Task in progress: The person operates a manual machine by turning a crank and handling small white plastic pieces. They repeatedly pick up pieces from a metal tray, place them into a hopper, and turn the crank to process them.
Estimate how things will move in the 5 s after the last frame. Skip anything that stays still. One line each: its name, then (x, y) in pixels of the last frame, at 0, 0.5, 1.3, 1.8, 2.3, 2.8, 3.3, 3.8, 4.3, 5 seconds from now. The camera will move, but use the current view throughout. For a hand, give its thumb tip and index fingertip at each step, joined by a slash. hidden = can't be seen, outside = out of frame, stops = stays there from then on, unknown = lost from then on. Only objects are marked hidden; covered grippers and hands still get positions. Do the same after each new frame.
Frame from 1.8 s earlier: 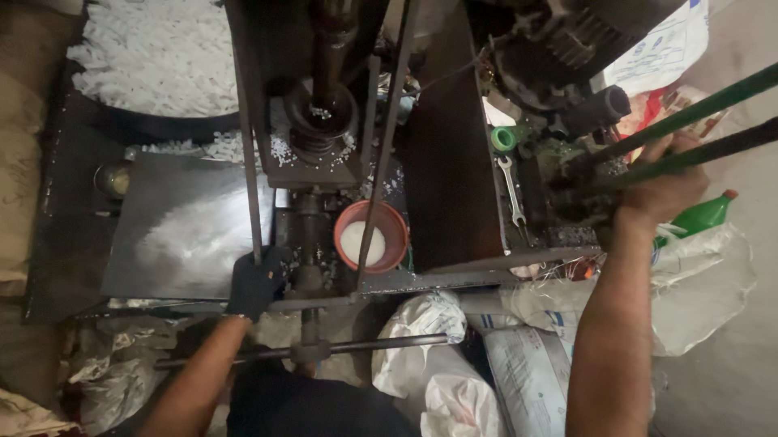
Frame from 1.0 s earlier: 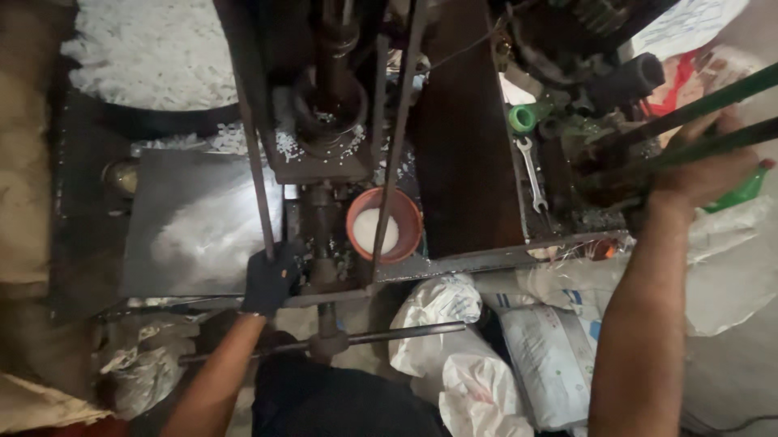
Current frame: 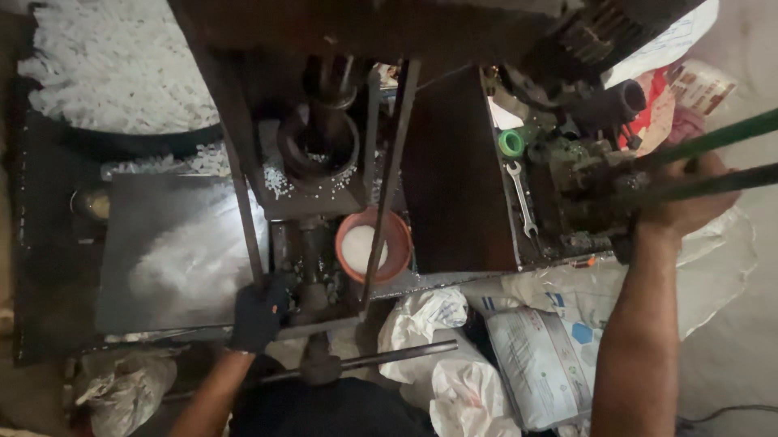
short black control lever: (675, 212) (663, 199) (671, 244) (685, 244) (683, 223) stops
handful of white plastic pellets: hidden hidden hidden hidden hidden hidden (379, 242) (420, 191) (358, 137) (315, 169)
left hand: (280, 278)/(283, 300) (279, 283)/(291, 285) (284, 289)/(291, 279) (289, 279)/(298, 284) (291, 280)/(300, 280) (304, 284)/(306, 275) (291, 274)/(301, 277) (291, 284)/(300, 285) (291, 284)/(295, 300) (292, 282)/(295, 294)
right hand: (681, 149)/(674, 169) (640, 187)/(671, 177) (690, 233)/(688, 248) (706, 232)/(704, 238) (389, 243)/(392, 242) (358, 247)/(360, 247) (384, 223)/(385, 235) (437, 155)/(429, 183) (410, 96)/(388, 110) (460, 151)/(441, 177)

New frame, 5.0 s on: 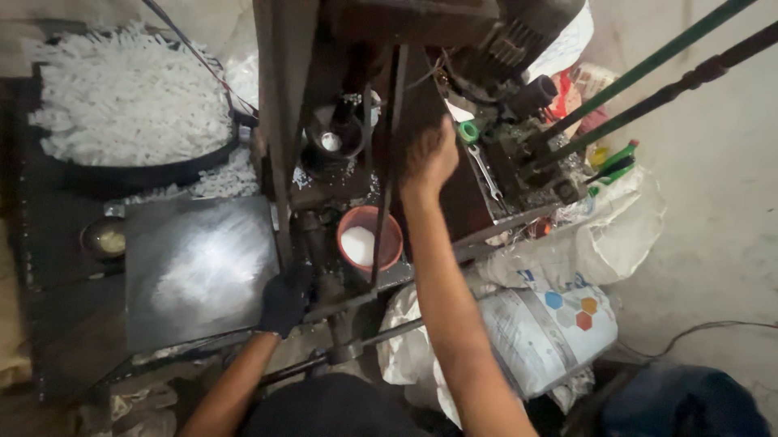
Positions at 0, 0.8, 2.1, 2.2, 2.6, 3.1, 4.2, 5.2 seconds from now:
short black control lever: (610, 171) (610, 171) (596, 160) (592, 157) (589, 156) (614, 163) (614, 163) hidden
left hand: (308, 266)/(308, 281) (318, 277)/(318, 268) (304, 276)/(308, 275) (301, 277)/(306, 277) (303, 279)/(302, 280) (256, 390)/(244, 382) (257, 376)/(260, 372) (273, 243)/(274, 239)
right hand: (444, 124)/(432, 147) (409, 165)/(402, 141) (598, 104)/(601, 104) (603, 102)/(602, 99) (598, 106)/(597, 112) (510, 263)/(515, 254) (264, 413)/(258, 410) (332, 212)/(331, 210)

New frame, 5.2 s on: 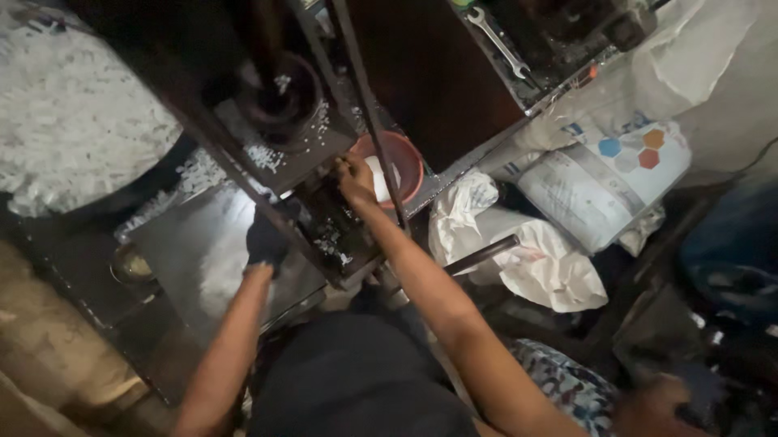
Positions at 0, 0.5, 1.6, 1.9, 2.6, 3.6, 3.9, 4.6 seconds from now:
flat metal mold top plate: hidden hidden (225, 248) (235, 249) (236, 250) (267, 194) hidden hidden
left hand: (292, 214)/(291, 208) (292, 186)/(276, 173) (208, 299)/(213, 293) (217, 298)/(221, 289) (218, 302)/(224, 294) (272, 195)/(263, 181) (279, 181)/(275, 174) (245, 289)/(203, 256)
right hand: (341, 158)/(339, 155) (330, 164)/(326, 170) (261, 270)/(229, 253) (256, 222)/(249, 195) (224, 289)/(245, 233) (345, 218)/(346, 210) stops

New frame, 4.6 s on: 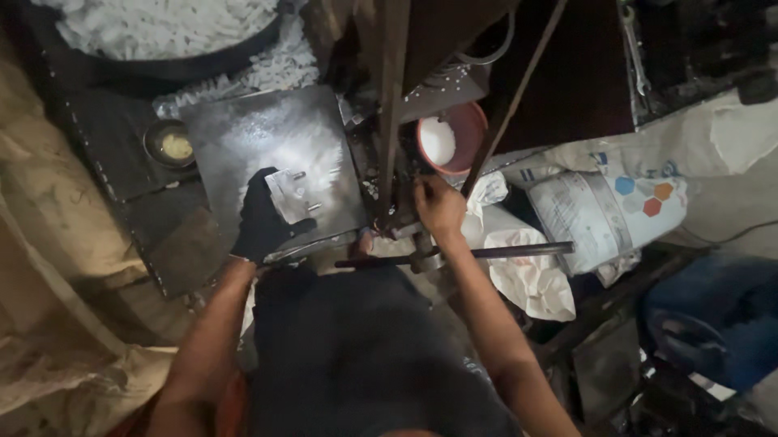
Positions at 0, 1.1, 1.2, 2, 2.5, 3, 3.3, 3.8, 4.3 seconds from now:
metal mold block with pins: (289, 195) (328, 181) (329, 185) (288, 189) (286, 186) (289, 187) (290, 188) (285, 185) (279, 182)
white molded plastic piece: hidden hidden hidden hidden (303, 196) (304, 196) (309, 201) (294, 118) hidden
left hand: (303, 218)/(275, 171) (339, 202)/(334, 158) (336, 198)/(332, 171) (267, 170)/(267, 162) (279, 168)/(265, 164) (267, 170)/(266, 163) (271, 171)/(265, 166) (264, 212)/(251, 192) (294, 219)/(249, 179)
right hand: (420, 183)/(422, 178) (424, 183)/(427, 177) (425, 184)/(428, 178) (299, 191)/(300, 199) (317, 200)/(315, 208) (314, 201)/(311, 206) (325, 208)/(326, 214) (314, 131)/(310, 132) outside

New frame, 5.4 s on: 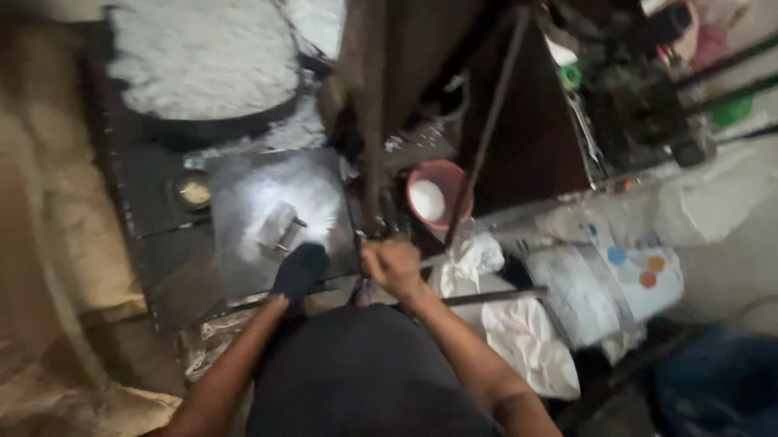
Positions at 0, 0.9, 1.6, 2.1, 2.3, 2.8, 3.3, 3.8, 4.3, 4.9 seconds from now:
metal T-bar crank handle: (438, 301) (438, 301) (438, 301) (438, 301) (438, 301) (438, 301) (438, 301) (438, 306) (416, 294) (411, 296)
metal mold block with pins: (281, 229) (281, 229) (286, 234) (303, 196) (324, 168) (343, 173) hidden hidden hidden hidden
flat metal mold top plate: hidden (318, 224) (283, 225) (303, 188) (324, 161) (343, 169) hidden hidden hidden hidden
left hand: (328, 256)/(318, 243) (318, 247)/(306, 230) (288, 247)/(267, 216) (308, 218)/(289, 187) (332, 186)/(308, 155) (341, 170)/(328, 155) (331, 176)/(333, 169) (255, 302)/(255, 295) (335, 331)/(329, 320) (346, 330)/(333, 303)
right hand: (364, 251)/(366, 248) (344, 265)/(343, 244) (293, 241)/(312, 219) (399, 226)/(400, 217) (400, 221)/(403, 214) (398, 226)/(400, 216) (400, 222)/(403, 216) (438, 271)/(438, 271) (456, 268)/(444, 265) (508, 229)/(519, 242)

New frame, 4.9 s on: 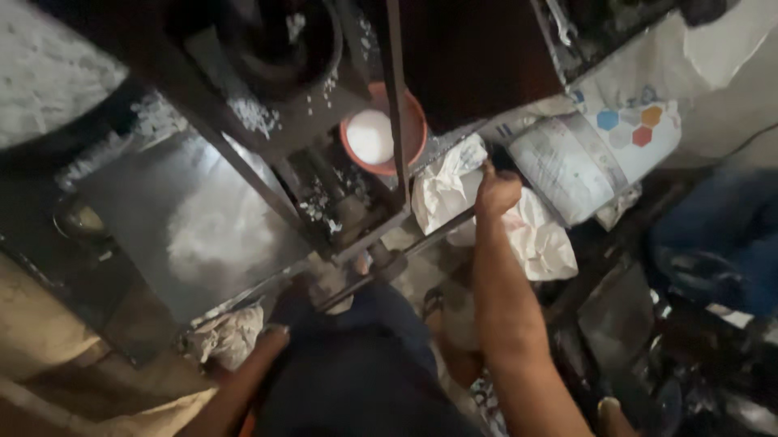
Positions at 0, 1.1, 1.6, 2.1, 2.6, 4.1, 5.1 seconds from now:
metal T-bar crank handle: (389, 265) (384, 262) (384, 262) (384, 262) (384, 262) (384, 262) (401, 252)
left hand: (334, 303)/(315, 278) (262, 240)/(239, 223) (323, 205)/(333, 209) (327, 205)/(335, 206) (321, 208)/(327, 204) (320, 206)/(322, 200) (329, 300)/(317, 287)
right hand: (488, 161)/(501, 172) (571, 113)/(584, 98) outside outside outside outside (659, 89)/(671, 80)

